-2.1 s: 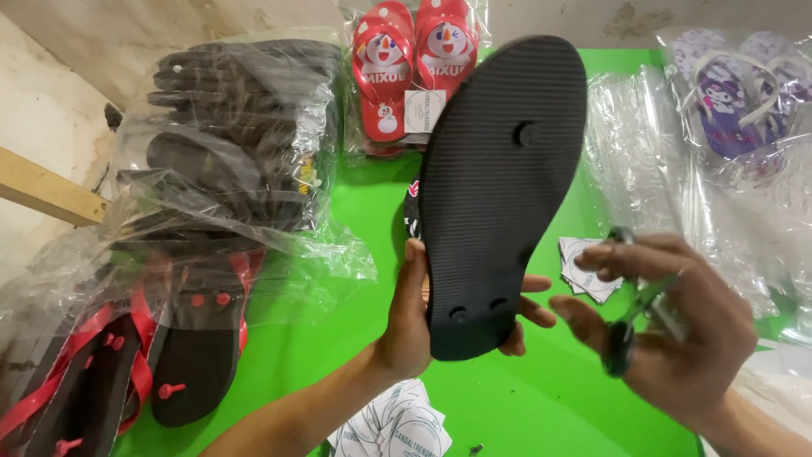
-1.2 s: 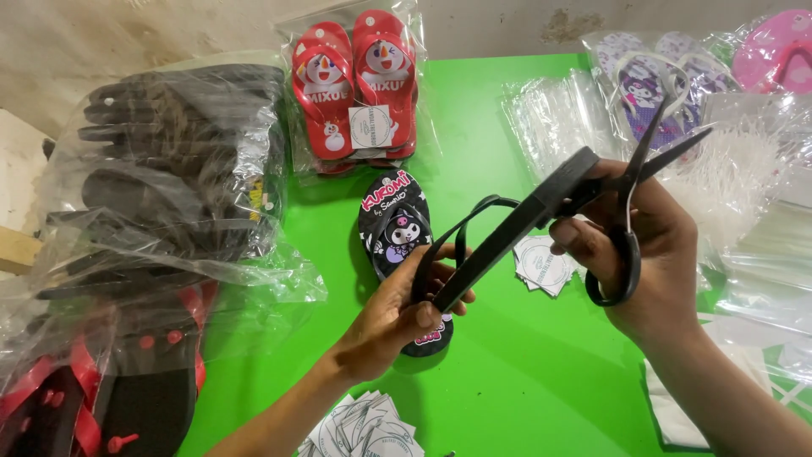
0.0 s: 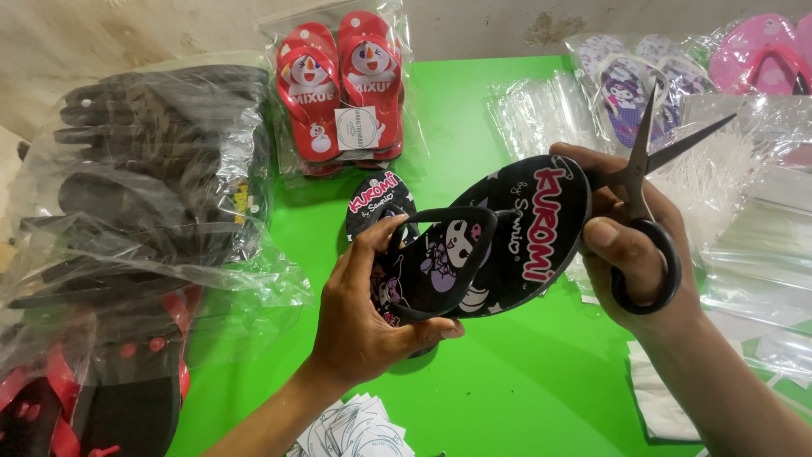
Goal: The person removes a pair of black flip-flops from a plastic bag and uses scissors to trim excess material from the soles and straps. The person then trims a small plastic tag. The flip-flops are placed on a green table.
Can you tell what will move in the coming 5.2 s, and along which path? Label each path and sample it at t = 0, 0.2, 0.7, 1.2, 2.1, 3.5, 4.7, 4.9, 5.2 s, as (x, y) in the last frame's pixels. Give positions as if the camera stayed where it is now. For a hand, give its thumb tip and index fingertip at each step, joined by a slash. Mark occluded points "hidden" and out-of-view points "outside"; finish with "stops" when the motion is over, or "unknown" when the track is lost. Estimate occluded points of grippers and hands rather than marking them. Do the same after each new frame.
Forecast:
black Kuromi flip-flop: (480, 244) (481, 245) (476, 235) (479, 233) (479, 262) (356, 192) (267, 197) (276, 197) (295, 199)
black-handled scissors: (634, 178) (632, 185) (630, 180) (585, 202) (585, 185) (507, 293) (492, 276) (491, 268) (507, 267)
left hand: (456, 328)/(402, 220) (454, 329)/(399, 220) (454, 324)/(398, 219) (463, 322)/(413, 228) (470, 345)/(435, 238) (382, 264)/(345, 208) (380, 276)/(369, 303) (378, 274)/(361, 298) (382, 265)/(379, 289)
right hand: (592, 233)/(562, 156) (590, 251)/(563, 160) (584, 249)/(560, 151) (529, 295)/(557, 131) (551, 246)/(531, 156) (460, 315)/(475, 266) (464, 312)/(484, 264) (469, 306)/(484, 262) (463, 303)/(482, 241)

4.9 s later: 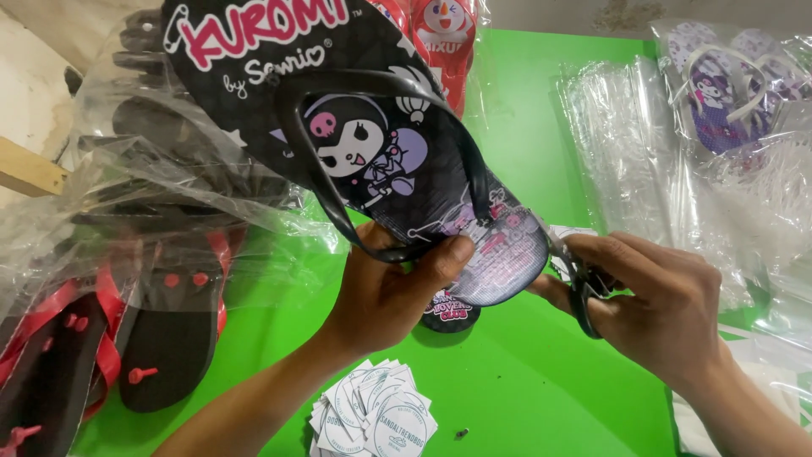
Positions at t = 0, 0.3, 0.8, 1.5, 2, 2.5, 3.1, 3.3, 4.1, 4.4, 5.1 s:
black Kuromi flip-flop: (368, 150) (385, 155) (485, 196) (383, 150) (385, 170) (395, 183) (389, 168) (388, 155) (391, 126) (401, 130) (423, 139)
black-handled scissors: (566, 260) (591, 262) (645, 271) (613, 258) (615, 245) (620, 233) (616, 237) (611, 238) (594, 245) (585, 247) (580, 251)
left hand: (466, 248)/(440, 271) (469, 239)/(458, 264) (492, 264)/(485, 246) (449, 226)/(455, 209) (452, 236)/(452, 206) (455, 242)/(459, 222) (452, 230)/(458, 207) (447, 224)/(452, 199) (438, 217)/(438, 188) (445, 220)/(449, 185) (455, 231)/(459, 193)
right hand: (534, 297)/(559, 253) (531, 292)/(566, 230) (576, 270)/(616, 241) (558, 293)/(584, 230) (556, 270)/(604, 223) (579, 252)/(620, 233) (571, 259)/(618, 240) (557, 271)/(611, 239) (559, 278)/(602, 248) (556, 295)/(594, 254) (553, 292)/(594, 256)

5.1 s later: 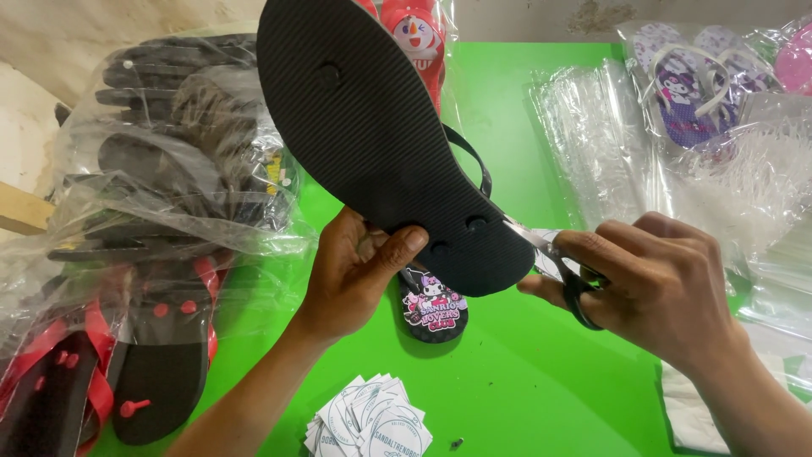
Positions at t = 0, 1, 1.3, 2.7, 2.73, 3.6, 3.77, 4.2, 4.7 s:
black Kuromi flip-flop: (383, 152) (390, 154) (394, 156) (468, 184) (480, 193) (532, 252) (529, 252) (525, 269) (502, 239)
black-handled scissors: (548, 249) (553, 249) (554, 253) (617, 223) (622, 220) (640, 220) (640, 219) (649, 228) (658, 223)
left hand: (420, 238)/(424, 201) (427, 242)/(433, 213) (428, 243)/(434, 208) (465, 281)/(452, 271) (470, 288)/(457, 278) (494, 323)/(472, 310) (494, 322)/(473, 307) (472, 333)/(449, 320) (427, 292)/(433, 261)
right hand: (526, 290)/(562, 252) (532, 301)/(562, 253) (536, 284)/(563, 253) (578, 252)/(594, 212) (580, 249)/(598, 208) (612, 237)/(640, 220) (612, 236)/(643, 226) (610, 258)/(649, 228) (618, 251)/(667, 229)

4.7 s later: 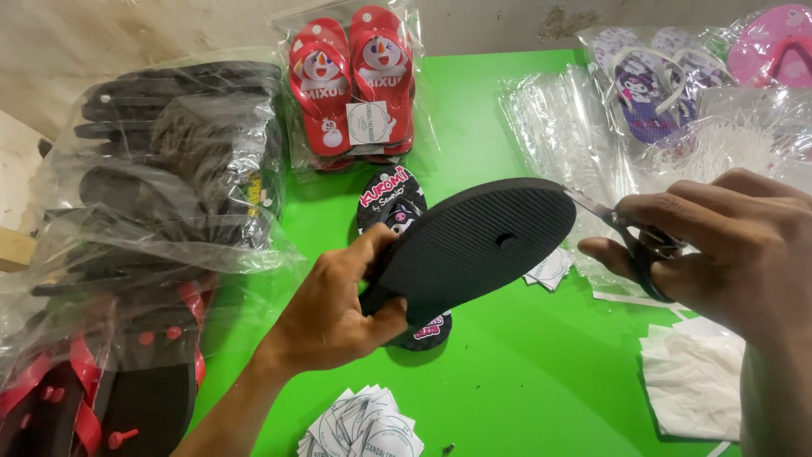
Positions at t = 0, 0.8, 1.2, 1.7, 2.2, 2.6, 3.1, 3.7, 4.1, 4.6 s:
black Kuromi flip-flop: (467, 248) (450, 255) (447, 200) (469, 219) (457, 243) (465, 248) stops
black Kuromi flip-flop: (393, 216) (393, 216) (393, 216) (398, 248) (401, 248) (397, 243) (396, 250) stops
black-handled scissors: (617, 221) (602, 236) (487, 224) (518, 188) (477, 220) (415, 190) (412, 192) (413, 192) (422, 189) (430, 189)
left hand: (402, 303)/(406, 273) (402, 265)/(403, 228) (446, 284)/(427, 239) (410, 253)/(390, 202) (408, 265)/(386, 196) (404, 236)/(400, 184) (402, 241)/(389, 188) (413, 249)/(395, 189) (411, 251)/(393, 194) (409, 257)/(395, 199)
right hand: (583, 250)/(625, 227) (569, 262)/(577, 215) (450, 264)/(454, 208) (488, 202)/(504, 179) (466, 238)/(469, 203) (439, 216)/(418, 178) (456, 202)/(416, 183) (451, 204)/(422, 183) (455, 199)/(433, 184) (462, 203)/(441, 184)

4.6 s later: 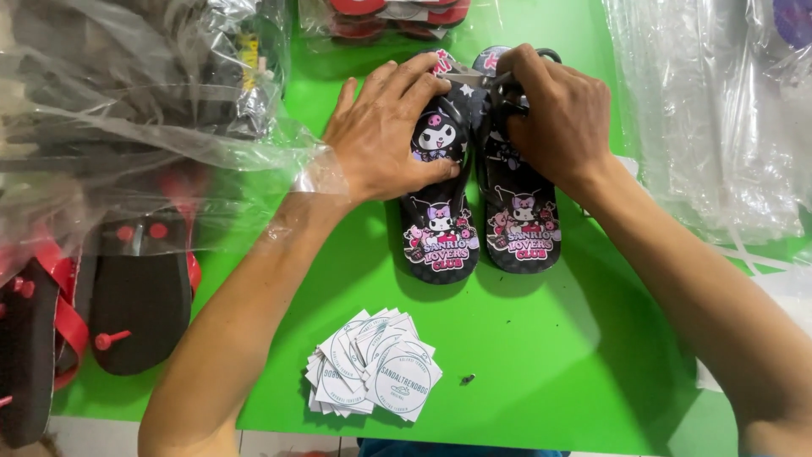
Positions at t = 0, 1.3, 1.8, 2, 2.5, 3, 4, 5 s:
black Kuromi flip-flop: (438, 168) (421, 100) (382, 111) (383, 129) (395, 126) (399, 125) (409, 124) (424, 173)
black-handled scissors: (492, 81) (556, 191) (578, 195) (559, 206) (560, 209) (558, 209) (556, 210) (562, 330)
left hand: (455, 173)/(446, 91) (381, 98)/(374, 95) (465, 201)/(465, 186) (466, 212)/(467, 193) (466, 215)/(467, 197) (466, 214)/(468, 202) (472, 220)/(474, 205) (415, 217)/(367, 215)
right hand: (531, 106)/(512, 74) (510, 232)/(524, 187) (543, 253)/(570, 185) (531, 250)/(558, 199) (527, 243)/(562, 207) (525, 249)/(562, 206) (530, 232)/(567, 218) (606, 356)/(568, 300)

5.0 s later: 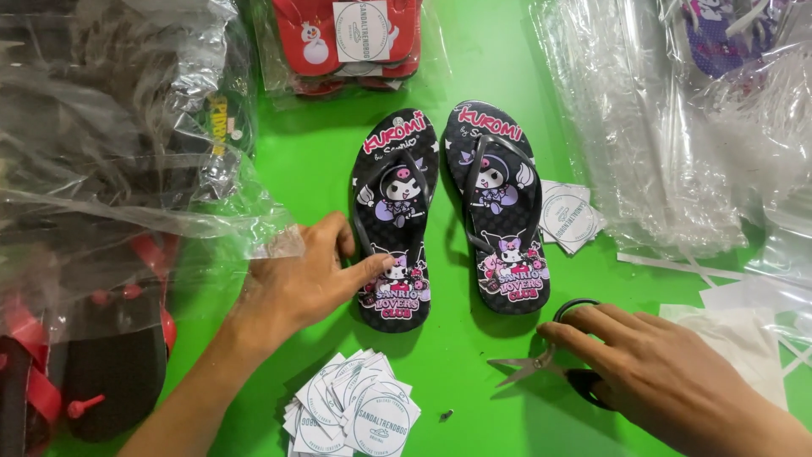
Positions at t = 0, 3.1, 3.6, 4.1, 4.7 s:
black Kuromi flip-flop: (395, 218) (412, 201) (423, 219) stops
thin clear plastic tag fastener: hidden hidden (605, 132) (537, 202) (546, 173)
left hand: (389, 261)/(343, 261) (440, 251)/(428, 196) (502, 258)/(492, 183) (542, 180)/(535, 176) (478, 151)/(480, 107)

